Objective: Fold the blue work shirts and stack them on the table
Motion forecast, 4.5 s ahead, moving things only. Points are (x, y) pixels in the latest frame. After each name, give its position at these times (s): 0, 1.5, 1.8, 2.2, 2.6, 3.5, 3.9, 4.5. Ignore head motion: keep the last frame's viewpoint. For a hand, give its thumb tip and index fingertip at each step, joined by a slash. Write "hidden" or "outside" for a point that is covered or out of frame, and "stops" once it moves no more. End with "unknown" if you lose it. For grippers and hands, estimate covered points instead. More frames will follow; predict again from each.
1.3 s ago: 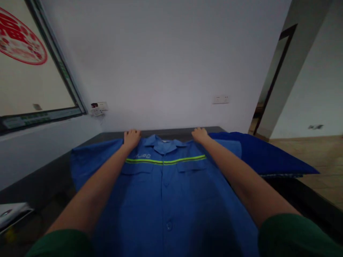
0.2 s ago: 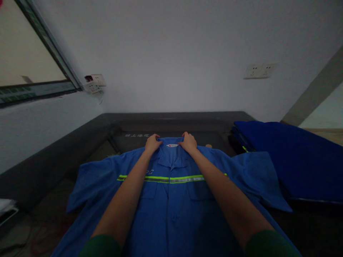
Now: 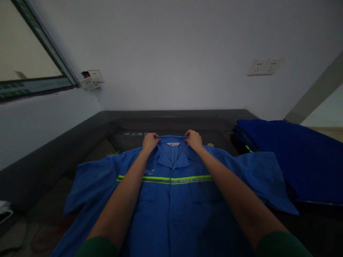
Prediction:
left hand: (160, 140)/(159, 138) (161, 134)/(161, 138) (161, 139)/(160, 139) (161, 138)/(159, 141) (155, 140)/(155, 144) (160, 142)/(160, 139) (152, 144)/(151, 146) (143, 147)/(140, 149)
right hand: (186, 141)/(185, 136) (177, 138)/(177, 138) (174, 138)/(172, 136) (167, 145)/(166, 141) (164, 144)/(161, 143) (160, 139)/(161, 139) (161, 139)/(161, 138) (159, 138)/(159, 138)

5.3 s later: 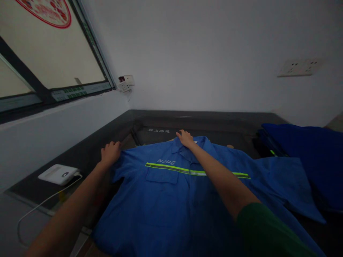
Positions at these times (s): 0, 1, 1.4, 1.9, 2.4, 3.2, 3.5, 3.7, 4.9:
left hand: (123, 149)/(123, 145) (207, 143)/(206, 141) (204, 141)/(204, 139) (209, 146)/(205, 138) (214, 149)/(209, 139) (199, 135)/(202, 131) (177, 134)/(178, 132) (178, 136)/(177, 135) (179, 138)/(179, 136)
right hand: (177, 134)/(180, 132) (282, 166)/(282, 160) (308, 150)/(308, 150) (305, 161)/(310, 155) (289, 188)/(281, 173) (327, 191)/(313, 181) (256, 155)/(248, 152) (216, 141)/(214, 139) (203, 133)/(201, 133)

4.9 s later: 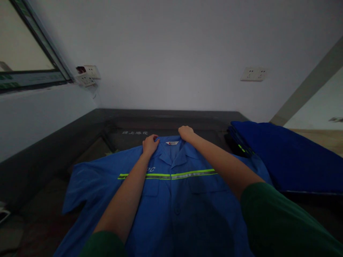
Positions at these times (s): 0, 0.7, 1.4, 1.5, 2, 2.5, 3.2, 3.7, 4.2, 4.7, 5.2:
left hand: (159, 140)/(158, 137) (158, 139)/(158, 137) (157, 137)/(158, 135) (157, 137)/(158, 135) (157, 137)/(158, 135) (157, 138)/(158, 137) (158, 138)/(159, 137) (158, 137)/(158, 134) (187, 142)/(185, 140) (181, 137)/(178, 132) (154, 157)/(153, 147)

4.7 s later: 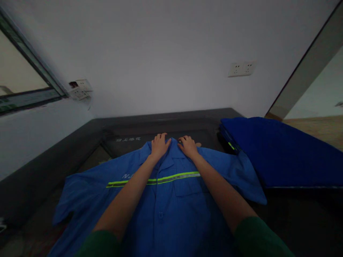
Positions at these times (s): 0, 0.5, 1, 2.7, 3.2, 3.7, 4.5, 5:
blue short-sleeved work shirt with reflective stripe: (161, 209) (164, 210) (164, 202) (163, 205) (163, 208) (161, 226) (166, 212) (165, 220)
left hand: (169, 140)/(166, 135) (143, 162)/(142, 152) unknown
right hand: (179, 143)/(179, 140) (174, 157)/(175, 148) (173, 152)/(174, 144) (239, 143)/(243, 138) (241, 170)/(233, 165) (262, 176)/(258, 169) outside outside

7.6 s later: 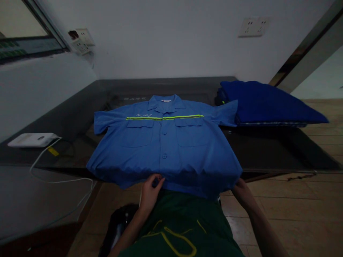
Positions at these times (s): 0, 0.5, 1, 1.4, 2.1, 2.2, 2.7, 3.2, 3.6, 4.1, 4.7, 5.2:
left hand: (164, 178)/(163, 179) (164, 180)/(162, 181) (161, 181)/(160, 183) (160, 182)/(158, 184) (159, 181)/(157, 184) (159, 181)/(157, 183) (158, 180)/(156, 181) (199, 147)/(201, 149) (217, 122)/(218, 117) (218, 117)/(216, 111) (145, 110)/(148, 106) (140, 104)/(140, 103)
right hand: (224, 180)/(224, 182) (229, 181)/(225, 185) (234, 182)/(222, 178) (226, 179)/(224, 178) (232, 182)/(230, 179) (235, 182)/(230, 180) (233, 181)/(235, 185) (223, 193)/(218, 188) (222, 189)/(216, 184) (237, 206)/(236, 205) (221, 125)/(218, 125) (189, 99)/(190, 99)

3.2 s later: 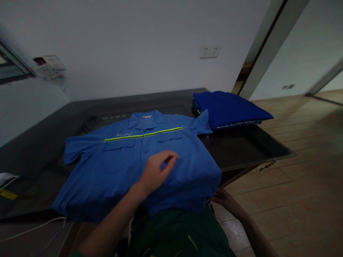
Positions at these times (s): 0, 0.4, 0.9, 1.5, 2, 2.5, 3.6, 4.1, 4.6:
blue short-sleeved work shirt with reflective stripe: (146, 161) (143, 159) (145, 159) (149, 156) (152, 156) (152, 152) (153, 143) (154, 144) (147, 147)
left hand: (175, 158)/(178, 159) (194, 129)/(194, 125) (194, 125)/(192, 119) (124, 128)/(127, 124) (120, 122)/(119, 121) (123, 117)/(122, 118) (84, 128)/(80, 130) (70, 125)/(66, 123) (28, 194)/(41, 193)
right hand: (209, 197)/(206, 193) (208, 193)/(203, 189) (224, 207)/(224, 207) (194, 133)/(193, 133) (167, 112)/(168, 111) (166, 108)/(168, 109) (151, 117)/(151, 113) (151, 119)/(151, 116) (113, 125)/(111, 122)

